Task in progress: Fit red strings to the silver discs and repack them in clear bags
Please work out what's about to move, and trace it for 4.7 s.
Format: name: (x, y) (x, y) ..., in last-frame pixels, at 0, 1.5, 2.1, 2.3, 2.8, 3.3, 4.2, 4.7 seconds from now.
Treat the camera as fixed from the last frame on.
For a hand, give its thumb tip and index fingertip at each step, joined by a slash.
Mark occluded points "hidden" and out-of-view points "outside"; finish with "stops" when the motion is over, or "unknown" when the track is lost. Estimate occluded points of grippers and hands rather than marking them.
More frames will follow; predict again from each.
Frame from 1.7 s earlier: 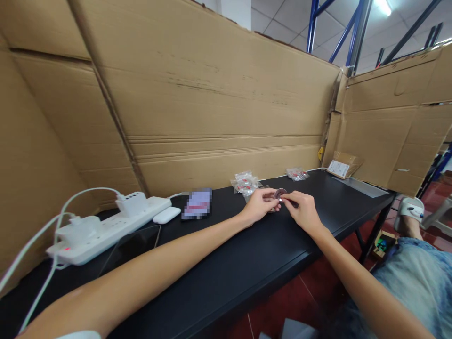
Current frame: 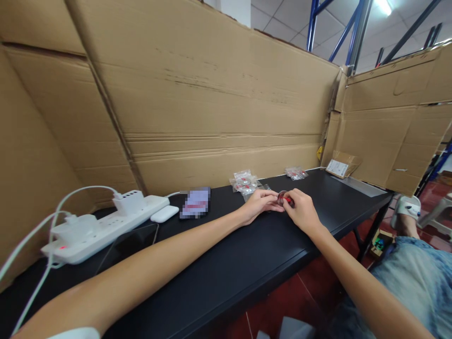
left hand: (282, 199)/(284, 200) (282, 197)/(277, 201) (282, 196)/(277, 200) (282, 195)/(278, 200) (271, 204)/(271, 202) (282, 195)/(278, 197) (278, 191)/(280, 190) (281, 195)/(283, 190)
right hand: (286, 200)/(283, 202) (280, 203)/(279, 197) (278, 204)/(284, 204) (284, 199)/(286, 201) (287, 194)/(286, 195) (285, 197)/(277, 190) (283, 201)/(280, 190) (289, 192)/(289, 197)

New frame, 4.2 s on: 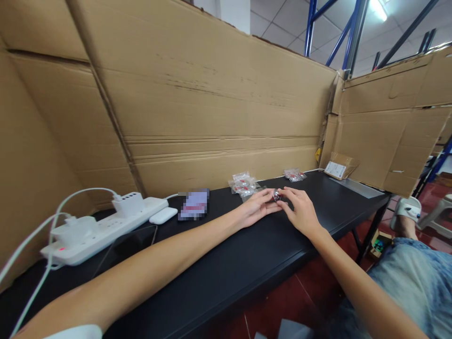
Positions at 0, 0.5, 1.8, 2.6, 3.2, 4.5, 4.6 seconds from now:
silver disc with red string: (276, 196) (278, 198) (283, 205) (281, 206) (282, 209) (286, 200) (287, 200)
clear plastic bag: (248, 195) (248, 195) (248, 195) (248, 195) (248, 195) (272, 198) (274, 198)
left hand: (276, 193)/(278, 192) (279, 197)/(281, 191) (283, 216)/(288, 194) (282, 215)/(285, 197) (283, 216)/(286, 201) (266, 194)/(264, 191) (269, 193)/(268, 191)
right hand: (281, 202)/(278, 192) (287, 194)/(287, 198) (277, 209)/(287, 213) (282, 210)/(283, 210) (284, 210)/(285, 214) (289, 201)/(289, 205) (291, 200)/(291, 204)

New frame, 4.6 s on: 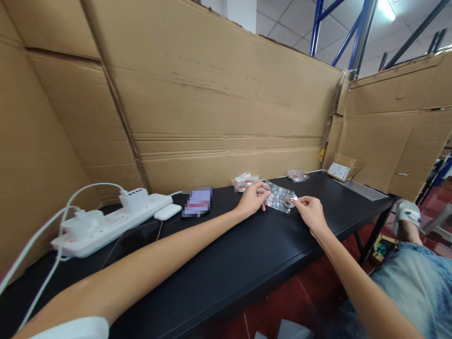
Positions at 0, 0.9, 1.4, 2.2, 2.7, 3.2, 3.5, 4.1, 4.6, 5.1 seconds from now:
silver disc with red string: (290, 201) (286, 198) (281, 201) (274, 198) (282, 206) (289, 218) (286, 217) (287, 216) (290, 222) (290, 218)
clear plastic bag: (278, 198) (279, 197) (282, 199) (279, 197) (284, 199) (288, 210) (285, 212) (285, 211) (289, 217) (289, 213)
left hand: (272, 193)/(271, 191) (285, 203)/(286, 200) (290, 209)/(291, 205) (286, 201)/(286, 199) (285, 198)/(284, 199) (287, 199)/(286, 202) (282, 199)/(283, 193) (283, 198)/(279, 193) (291, 204)/(288, 206) (284, 200)/(286, 204)
right hand: (294, 201)/(294, 205) (289, 201)/(289, 204) (285, 208)/(284, 210) (288, 203)/(289, 203) (296, 195)/(297, 197) (294, 198)/(293, 201) (296, 199)/(293, 196) (294, 198)/(296, 201) (289, 205)/(293, 206) (292, 201)/(293, 202)

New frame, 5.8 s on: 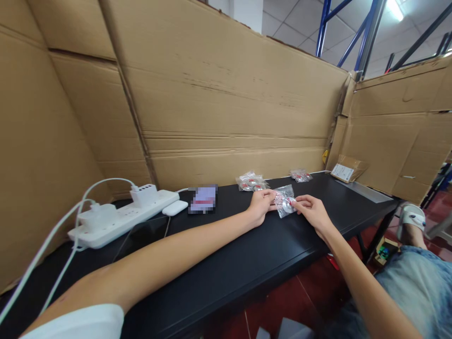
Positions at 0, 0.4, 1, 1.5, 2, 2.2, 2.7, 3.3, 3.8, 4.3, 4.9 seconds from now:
silver disc with red string: (286, 204) (293, 198) (288, 179) hidden hidden hidden hidden (289, 177) stops
clear plastic bag: (285, 201) (293, 192) (289, 177) (293, 173) (292, 175) (295, 174) (291, 174) stops
clear plastic bag: hidden hidden hidden hidden hidden hidden (249, 177) (249, 177) (253, 176) (256, 176) (287, 213)
left hand: (277, 193)/(280, 195) (292, 200)/(288, 200) (290, 172)/(288, 174) (296, 175)/(293, 177) (292, 176)/(289, 175) (298, 178)/(297, 175) (302, 181)/(295, 174) (290, 194)/(290, 195) (252, 177)/(253, 172) (254, 176)/(253, 171) (288, 196)/(285, 199)
right hand: (292, 203)/(295, 202) (299, 199)/(303, 199) (315, 197)/(316, 197) (312, 198)/(312, 199) (310, 199)/(310, 200) (309, 202)/(307, 202) (310, 202)/(307, 202) (310, 201)/(307, 202) (309, 202)/(307, 203) (310, 202)/(306, 203) (295, 203)/(296, 197)

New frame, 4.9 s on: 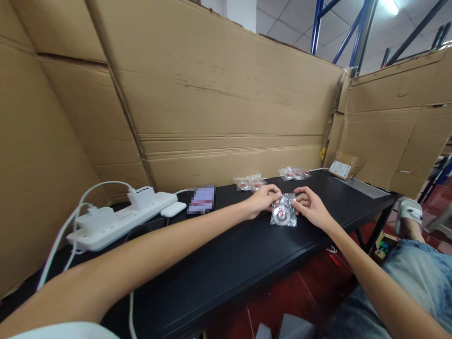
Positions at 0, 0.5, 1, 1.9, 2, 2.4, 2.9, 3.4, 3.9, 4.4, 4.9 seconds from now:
clear plastic bag: (284, 210) (278, 215) (267, 209) (258, 212) (258, 212) (258, 212) (259, 215) (259, 217) (260, 220) stops
silver disc with red string: (281, 214) (276, 219) (266, 215) (256, 216) (256, 216) (254, 217) (254, 218) (255, 219) (256, 221) stops
left hand: (284, 194)/(282, 196) (276, 207)/(275, 201) (264, 206)/(262, 206) (259, 198)/(260, 202) (259, 197)/(261, 202) (258, 197)/(259, 200) (263, 207)/(263, 198) (258, 210)/(263, 196) (261, 210)/(263, 197) (261, 209)/(264, 199) (262, 206)/(264, 197)
right hand: (292, 200)/(293, 194) (282, 202)/(283, 200) (269, 189)/(271, 200) (272, 197)/(268, 200) (269, 201)/(266, 202) (268, 199)/(266, 202) (266, 206)/(265, 206) (267, 210)/(266, 209) (264, 215)/(263, 212) stops

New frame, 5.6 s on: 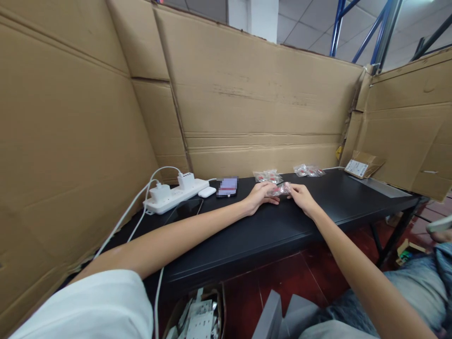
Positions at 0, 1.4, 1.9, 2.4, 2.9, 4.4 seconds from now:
clear plastic bag: (280, 190) (278, 191) (276, 196) (282, 199) stops
silver disc with red string: (281, 190) (293, 187) (297, 185) (295, 186) (294, 187) (292, 189)
left hand: (278, 185)/(278, 187) (264, 188)/(269, 182) (269, 191)/(270, 186) (271, 194)/(272, 193) stops
right hand: (285, 183)/(281, 193) (297, 183)/(298, 186) (303, 182)/(301, 184) (301, 182)/(299, 185) (300, 182)/(298, 186) (297, 183)/(295, 187)

